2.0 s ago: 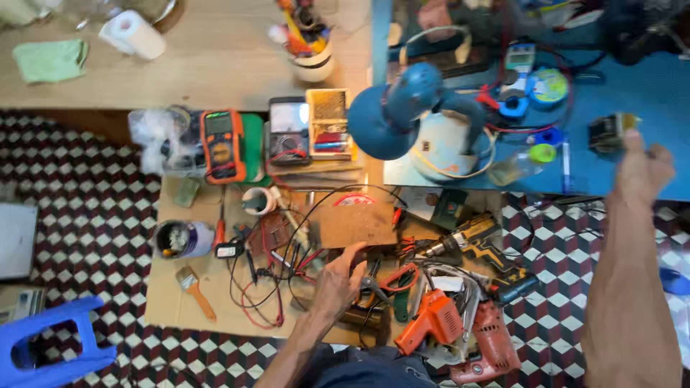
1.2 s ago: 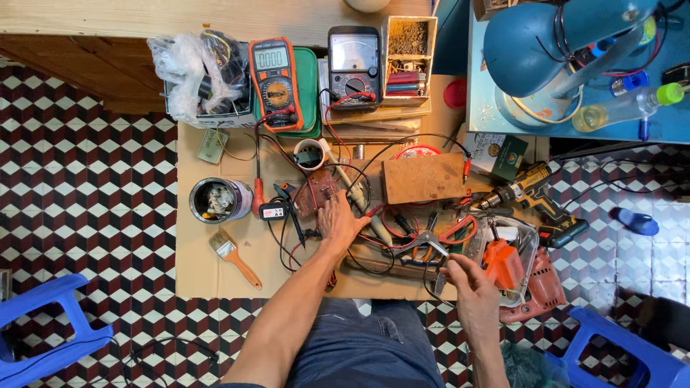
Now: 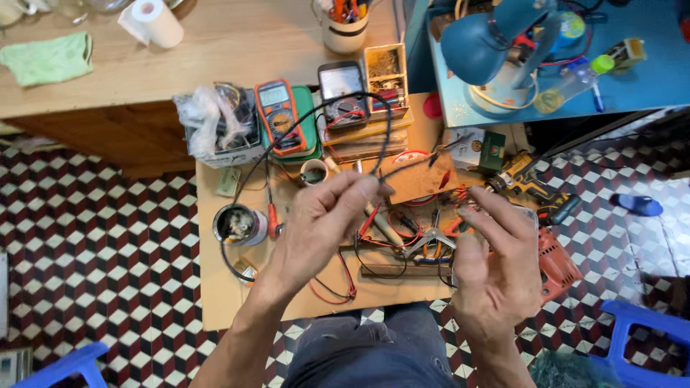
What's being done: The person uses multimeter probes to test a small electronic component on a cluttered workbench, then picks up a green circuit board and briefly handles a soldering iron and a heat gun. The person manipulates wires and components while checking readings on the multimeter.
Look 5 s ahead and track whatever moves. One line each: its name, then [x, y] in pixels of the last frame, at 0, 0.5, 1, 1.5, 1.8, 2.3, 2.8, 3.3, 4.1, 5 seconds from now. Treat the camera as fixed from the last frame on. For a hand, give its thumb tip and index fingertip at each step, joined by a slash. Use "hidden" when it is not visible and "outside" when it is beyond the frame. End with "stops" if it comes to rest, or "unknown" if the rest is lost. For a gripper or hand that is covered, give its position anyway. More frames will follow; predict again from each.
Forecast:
black power cord: [323, 105] outside outside outside outside [537, 325] [480, 322] [467, 311] [489, 315] outside
green and brown circuit board: [333, 202] [333, 202] [333, 202] [333, 202] [333, 202] [333, 202] [333, 202] [333, 202] [373, 204] outside
left hand: [368, 186]/[387, 194] outside outside outside outside [545, 362]/[569, 364] [331, 251]/[326, 243] [328, 206]/[320, 177] [369, 193]/[363, 212] outside
right hand: [465, 232]/[469, 215] outside outside outside outside outside/[537, 387] [477, 335]/[468, 326] [458, 307]/[448, 302] [495, 318]/[481, 310] outside

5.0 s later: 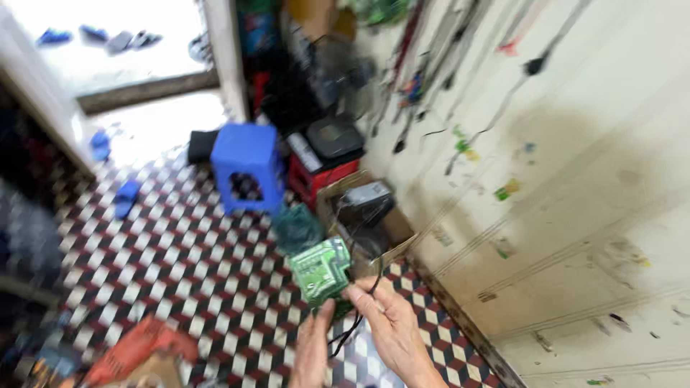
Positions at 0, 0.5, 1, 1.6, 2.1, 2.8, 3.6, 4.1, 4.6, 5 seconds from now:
black power cord: [361, 307] [483, 126] outside outside outside hidden hidden hidden hidden hidden
green and brown circuit board: [321, 272] [428, 144] outside [684, 25] [500, 130] [318, 296] outside outside outside outside
left hand: [325, 307]/[330, 308] [441, 178]/[439, 190] outside [674, 71]/[664, 94] [445, 159]/[468, 109] [284, 341]/[303, 314] outside outside outside outside
right hand: [357, 291]/[351, 292] [507, 85]/[484, 90] outside outside [527, 131]/[505, 124] [341, 259]/[328, 264] outside outside outside outside

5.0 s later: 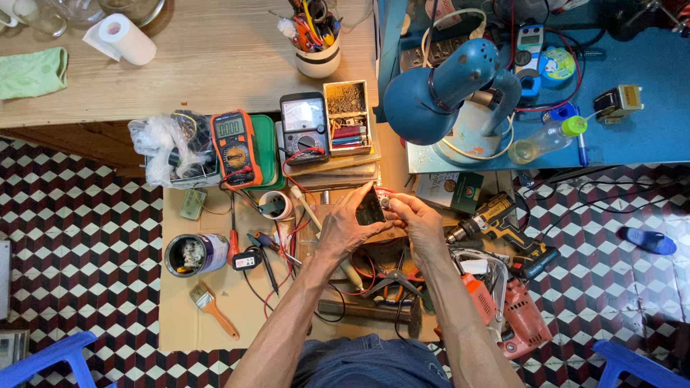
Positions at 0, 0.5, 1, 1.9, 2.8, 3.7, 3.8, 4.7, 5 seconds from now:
green and brown circuit board: [370, 207] [374, 203] [374, 199] [380, 201] [390, 209] [388, 216] [388, 217] [394, 214] [393, 213]
left hand: [391, 227]/[370, 180] [391, 218]/[374, 176] [393, 216]/[371, 176] [375, 194]/[379, 191] [372, 203]/[379, 204] [377, 204]/[385, 198] stops
right hand: [396, 203]/[390, 198] [394, 197]/[386, 195] [398, 189]/[391, 185] [401, 200]/[395, 197] [382, 234]/[396, 185] [388, 227]/[392, 202] [389, 228]/[393, 203] [379, 229]/[397, 192] [377, 230]/[398, 192]

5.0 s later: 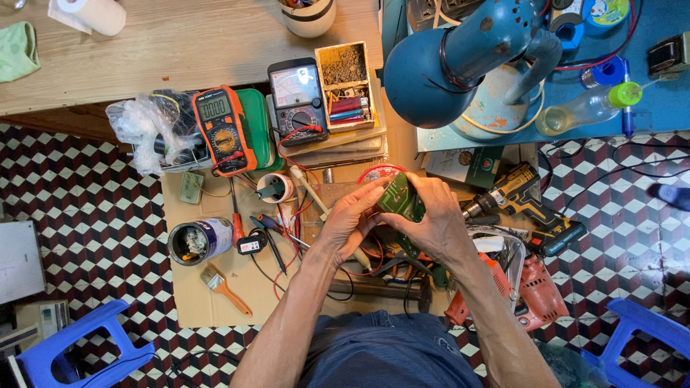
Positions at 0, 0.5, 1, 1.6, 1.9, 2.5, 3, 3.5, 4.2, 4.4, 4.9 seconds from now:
green and brown circuit board: [400, 200] [398, 200] [397, 201] [395, 199] [395, 200] [382, 191] [365, 188] [376, 198] [384, 214] stops
left hand: [377, 189]/[390, 179] [376, 191]/[388, 180] [374, 192]/[384, 193] [374, 191]/[384, 193] [375, 191]/[385, 194] [344, 214]/[343, 205] [352, 217]/[339, 205] [368, 204]/[351, 179] [375, 219]/[368, 188] [361, 220]/[361, 210] [333, 268]/[335, 267]
right hand: [382, 222]/[406, 175] [382, 224]/[404, 173] [384, 226]/[401, 176] [386, 225]/[401, 175] [384, 225]/[400, 175] [378, 208]/[398, 168] [357, 201]/[382, 179] [381, 217]/[403, 191] [501, 346]/[504, 344] [488, 346]/[494, 335] [479, 290]/[465, 297]

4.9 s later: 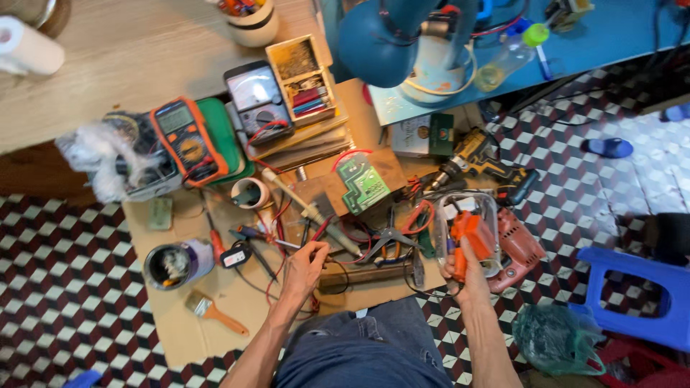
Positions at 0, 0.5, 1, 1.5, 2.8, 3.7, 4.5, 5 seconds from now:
orange soldering gun: [467, 237] [496, 227] [472, 228] [472, 236] stops
long beige desoldering pump: [312, 212] [312, 212] [314, 201] [330, 207] [307, 226] [313, 253] [316, 249] [308, 223]
left hand: [326, 246]/[328, 248] [310, 221]/[309, 223] [313, 191]/[305, 200] [331, 213]/[317, 204] [274, 240]/[251, 207] [279, 207]/[295, 216] [265, 205]/[283, 207] [306, 222]/[292, 193]
right hand: [465, 238]/[455, 250] [468, 236]/[467, 233] [458, 230]/[456, 234] [431, 237]/[436, 220] [404, 287]/[392, 268] [304, 319]/[319, 277] [345, 299]/[338, 276] [277, 297]/[286, 268]

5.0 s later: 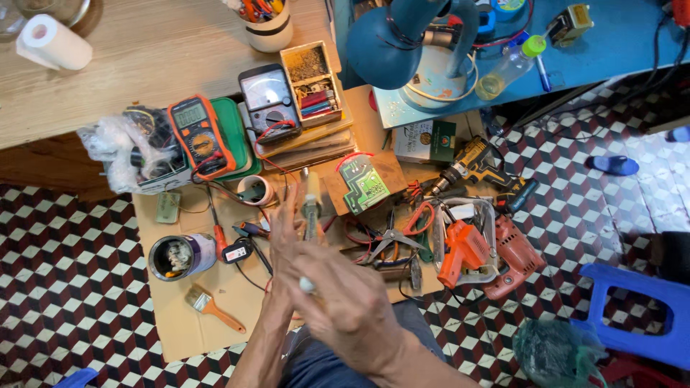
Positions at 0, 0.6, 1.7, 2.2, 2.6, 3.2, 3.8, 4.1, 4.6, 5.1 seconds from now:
orange soldering gun: [465, 249] [462, 245] [400, 170] [397, 171] stops
long beige desoldering pump: [310, 221] [259, 172] [265, 139] [272, 146] [273, 146] [279, 145] [277, 130] stops
left hand: [308, 222]/[296, 195] [285, 170]/[291, 169] [284, 122]/[282, 131] [290, 129]/[288, 139] [290, 130]/[289, 139] [297, 130]/[296, 139] [298, 114]/[295, 122] stops
right hand: [282, 283]/[291, 255] [462, 252]/[452, 258] [377, 183]/[381, 182] [375, 184]/[378, 185] stops

